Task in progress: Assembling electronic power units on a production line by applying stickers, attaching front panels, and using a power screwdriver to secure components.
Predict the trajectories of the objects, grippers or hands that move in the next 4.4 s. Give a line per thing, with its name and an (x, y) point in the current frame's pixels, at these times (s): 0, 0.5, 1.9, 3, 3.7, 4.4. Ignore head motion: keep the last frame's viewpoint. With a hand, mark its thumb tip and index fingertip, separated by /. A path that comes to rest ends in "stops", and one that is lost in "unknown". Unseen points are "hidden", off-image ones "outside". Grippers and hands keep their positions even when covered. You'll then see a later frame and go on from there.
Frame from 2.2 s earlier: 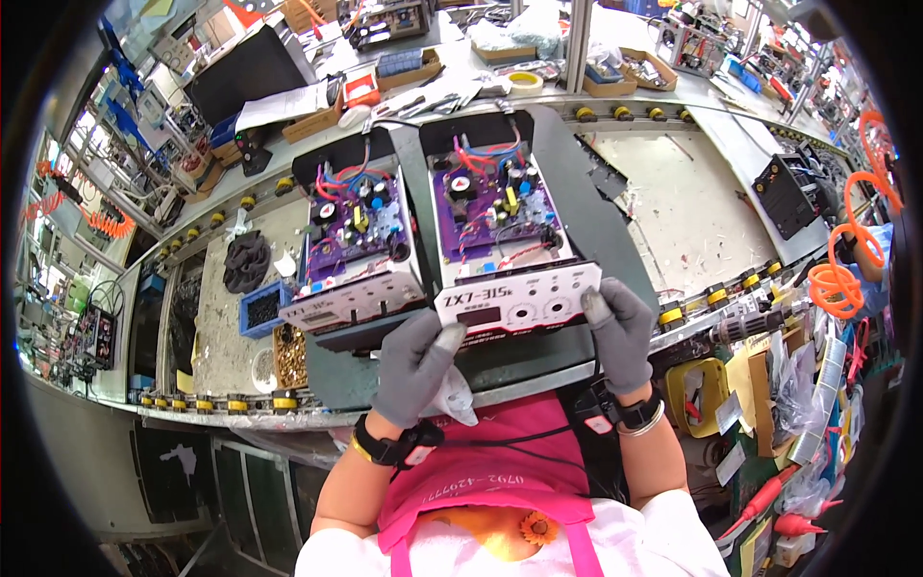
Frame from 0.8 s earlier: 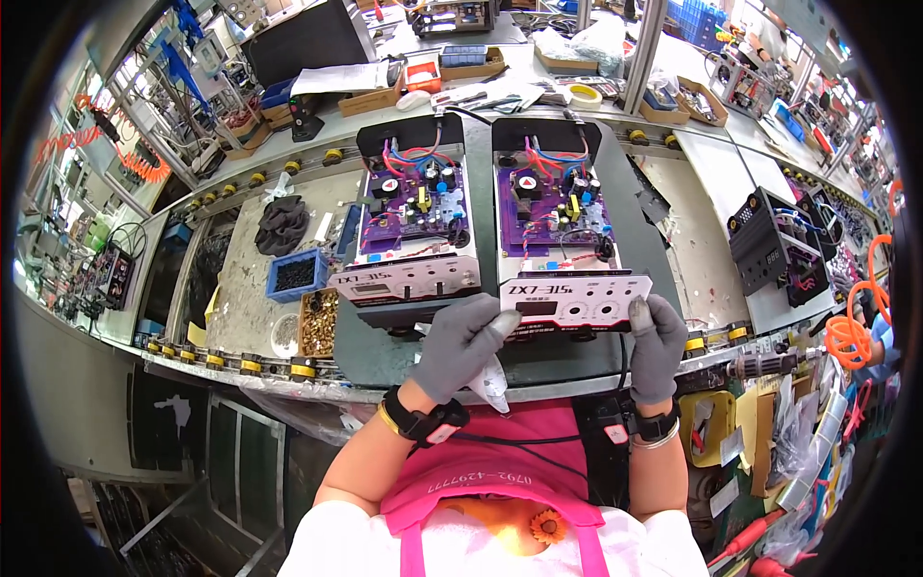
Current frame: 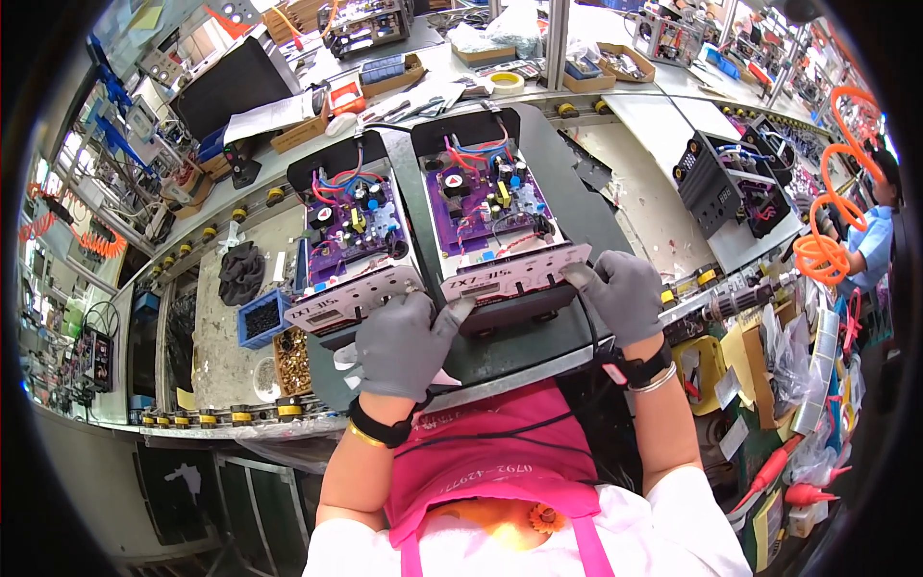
small clear plastic bag: (437, 375) (332, 451) hidden hidden hidden hidden
left hand: (457, 306)/(428, 322) (291, 442)/(313, 453) (258, 399)/(252, 389) (260, 341)/(265, 341) (265, 332)/(282, 341) (466, 372)/(485, 391)
right hand: (567, 269)/(602, 278) (787, 324)/(788, 312) (788, 331)/(794, 321) (553, 364)/(559, 320) (536, 359)/(527, 331) (472, 400)/(457, 378)

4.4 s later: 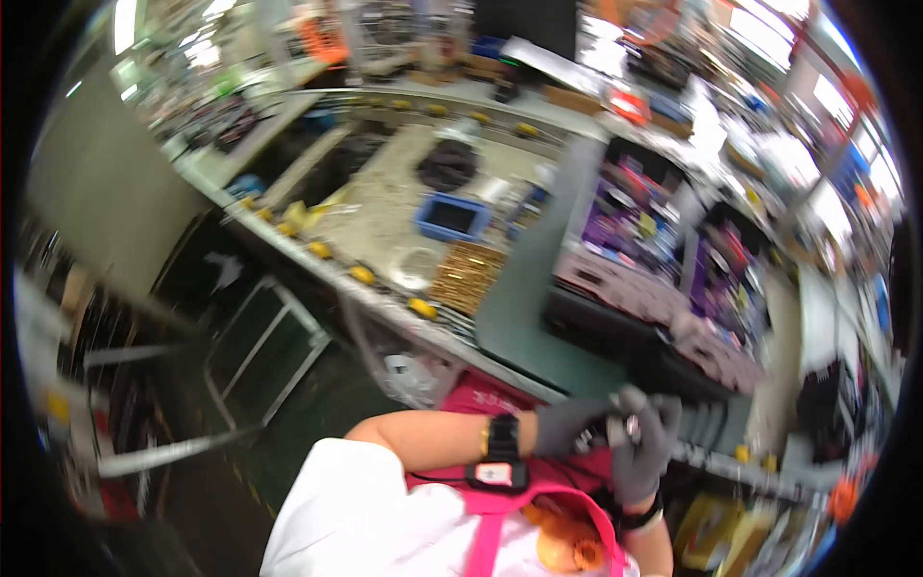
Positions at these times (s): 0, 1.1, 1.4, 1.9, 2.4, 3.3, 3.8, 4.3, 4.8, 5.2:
black control knob: (630, 428) (733, 386) stops
black control knob: hidden hidden hidden hidden hidden (663, 422) (723, 390) (716, 374) stops
left hand: (617, 398)/(617, 423) (660, 398)/(662, 394) (668, 405)/(671, 398) (670, 413)/(673, 401) (661, 405)/(654, 429) (660, 401)/(651, 421) (660, 398)/(663, 403) (671, 397)/(674, 395) (674, 402)/(677, 402) (635, 393)/(649, 402)
right hand: (620, 424)/(628, 399) (726, 393)/(739, 378) (722, 392)/(738, 377) (721, 384)/(733, 375) (719, 384)/(761, 357) (659, 432)/(680, 402) (715, 399)/(731, 383) (708, 383)/(720, 367) (711, 384)/(715, 364) (712, 380)/(750, 344)

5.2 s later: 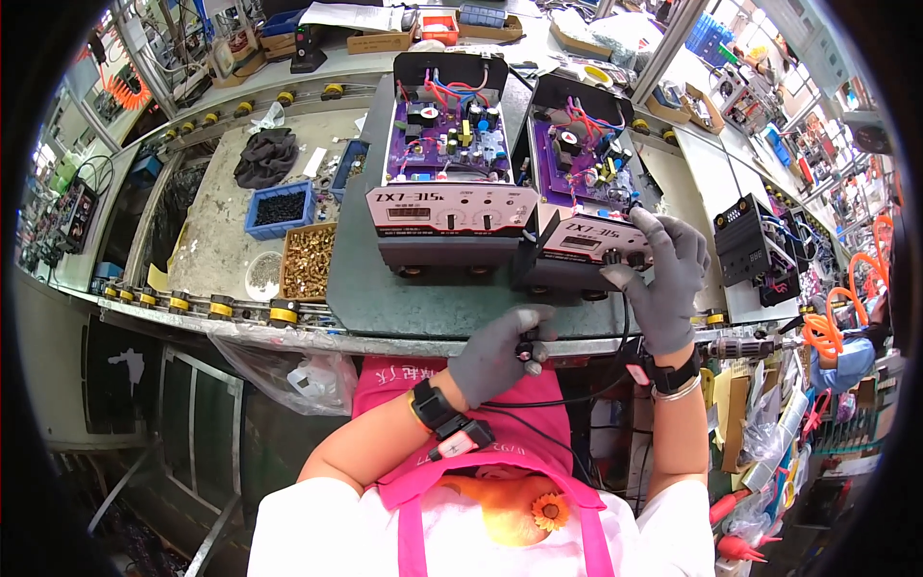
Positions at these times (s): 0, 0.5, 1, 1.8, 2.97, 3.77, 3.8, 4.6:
black control knob: (526, 349) (517, 329) (521, 297) (481, 223) stops
black control knob: hidden hidden (458, 342) (447, 319) (464, 317) (451, 323) (453, 319) (459, 275)
left hand: (530, 311)/(551, 313) (507, 298)/(541, 311) (459, 287)/(484, 285) (452, 280)/(470, 265) (472, 290)/(475, 268) (448, 297)/(469, 288) (438, 291)/(468, 288) (405, 272)/(455, 275)
right hand: (611, 267)/(640, 216) (529, 349)/(536, 298) (539, 306)/(527, 278) (504, 234)/(487, 216) (500, 238)/(480, 218) (501, 227)/(490, 166) (498, 226)/(489, 166) (474, 286)/(455, 265)

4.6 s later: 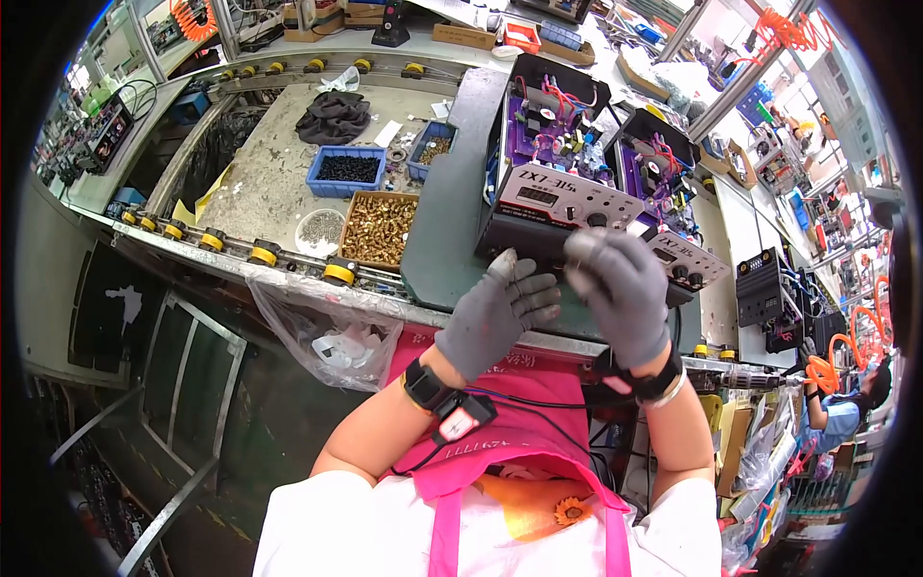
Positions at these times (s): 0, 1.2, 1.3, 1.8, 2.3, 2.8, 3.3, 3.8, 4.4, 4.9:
white ZX7-315 front panel sticker: (687, 261) (687, 261) (687, 261) (687, 261) (687, 261) (687, 261) (687, 261) (687, 261) (687, 261) (669, 214)
welder unit with purple circuit board: (660, 195) (660, 195) (660, 195) (660, 195) (660, 195) (660, 195) (660, 195) (660, 195) (660, 195) (642, 147)
welder unit with purple circuit board: (552, 156) (552, 156) (552, 156) (552, 156) (552, 156) (552, 156) (552, 156) (552, 156) (552, 156) (540, 140)
dark green pallet board: (562, 231) (562, 231) (562, 231) (562, 231) (562, 231) (562, 231) (562, 231) (562, 231) (562, 231) (547, 202)
black control knob: (695, 280) (695, 280) (695, 280) (695, 280) (695, 280) (695, 280) (695, 280) (695, 280) (695, 280) (685, 235)
black control knob: (679, 273) (679, 273) (679, 273) (679, 273) (679, 273) (679, 273) (679, 273) (679, 273) (679, 273) (668, 228)
black control knob: (571, 260) (570, 212) (570, 212) (570, 212) (570, 212) (570, 212) (570, 212) (570, 212) (570, 212) (564, 222)
black power cables: (562, 405) (562, 405) (562, 405) (562, 405) (618, 369) (621, 296) (608, 311) (635, 269) (603, 292) (619, 277)
left hand: (501, 251)/(538, 265) (536, 287)/(539, 271) (531, 301)/(536, 284) (573, 378)/(576, 363) (592, 412)/(592, 386) (635, 188)/(646, 194) (619, 277)/(644, 230) (630, 230)/(650, 209) (517, 247)/(491, 203) (509, 245)/(481, 220)
right hand: (578, 273)/(573, 249) (584, 254)/(588, 220) (664, 267)/(689, 246) (657, 339)/(677, 320) (681, 330)/(681, 329) (634, 321)/(622, 308) (607, 313)/(604, 303) (631, 252)/(624, 247) (680, 297)/(688, 288) (684, 289)/(688, 295)

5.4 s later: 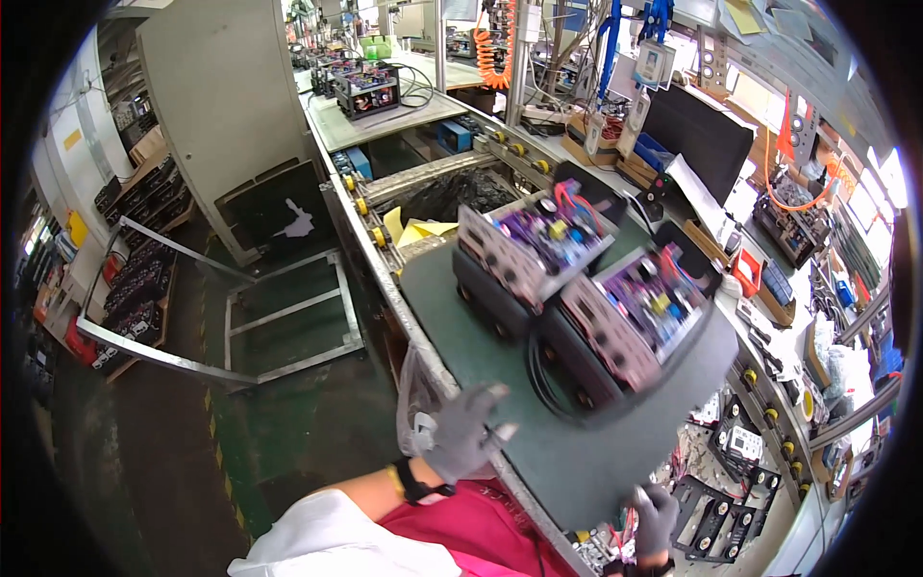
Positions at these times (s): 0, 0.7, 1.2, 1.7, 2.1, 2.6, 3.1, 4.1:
white pallet board: hidden hidden hidden hidden (783, 572) hidden hidden (643, 421)
left hand: (516, 426)/(504, 388) (534, 422)/(534, 394) (527, 419)/(527, 396) (515, 420)/(514, 398) (492, 403)/(498, 387) (507, 417)/(506, 400) (523, 423)/(524, 409) (519, 388)/(521, 365)
right hand: (634, 497)/(628, 502) (738, 558)/(754, 550) unknown

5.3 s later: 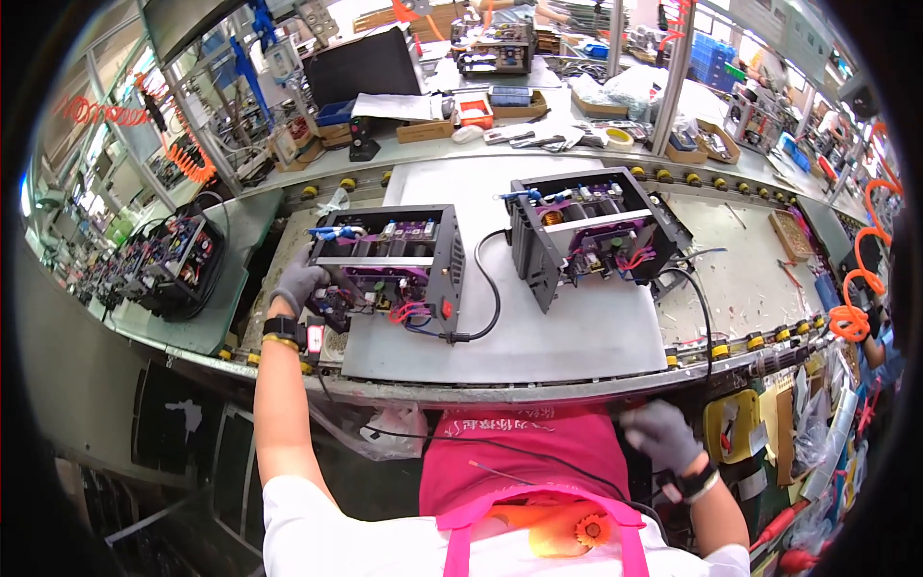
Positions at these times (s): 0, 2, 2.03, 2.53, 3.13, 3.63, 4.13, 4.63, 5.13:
black open-frame welder chassis: (387, 267) (527, 221) (526, 220) (531, 211) stops
power screwdriver: (790, 358) hidden hidden hidden hidden hidden (802, 349) (825, 337) (650, 358)
left hand: (324, 275)/(325, 250) (386, 341)/(381, 318) (391, 343)/(386, 318) (396, 341)/(398, 327) (368, 306)/(382, 303) (365, 307)/(373, 307) (384, 333)/(377, 321) (371, 314)/(374, 325) (487, 374)/(507, 380)
right hand: (632, 438)/(628, 426) (520, 218)/(513, 207) (518, 216)/(511, 205) (607, 321)/(611, 300) (619, 343)/(614, 329) (814, 341)/(829, 344) (783, 331)/(797, 330) (806, 315)/(823, 311) (682, 404)/(717, 298)

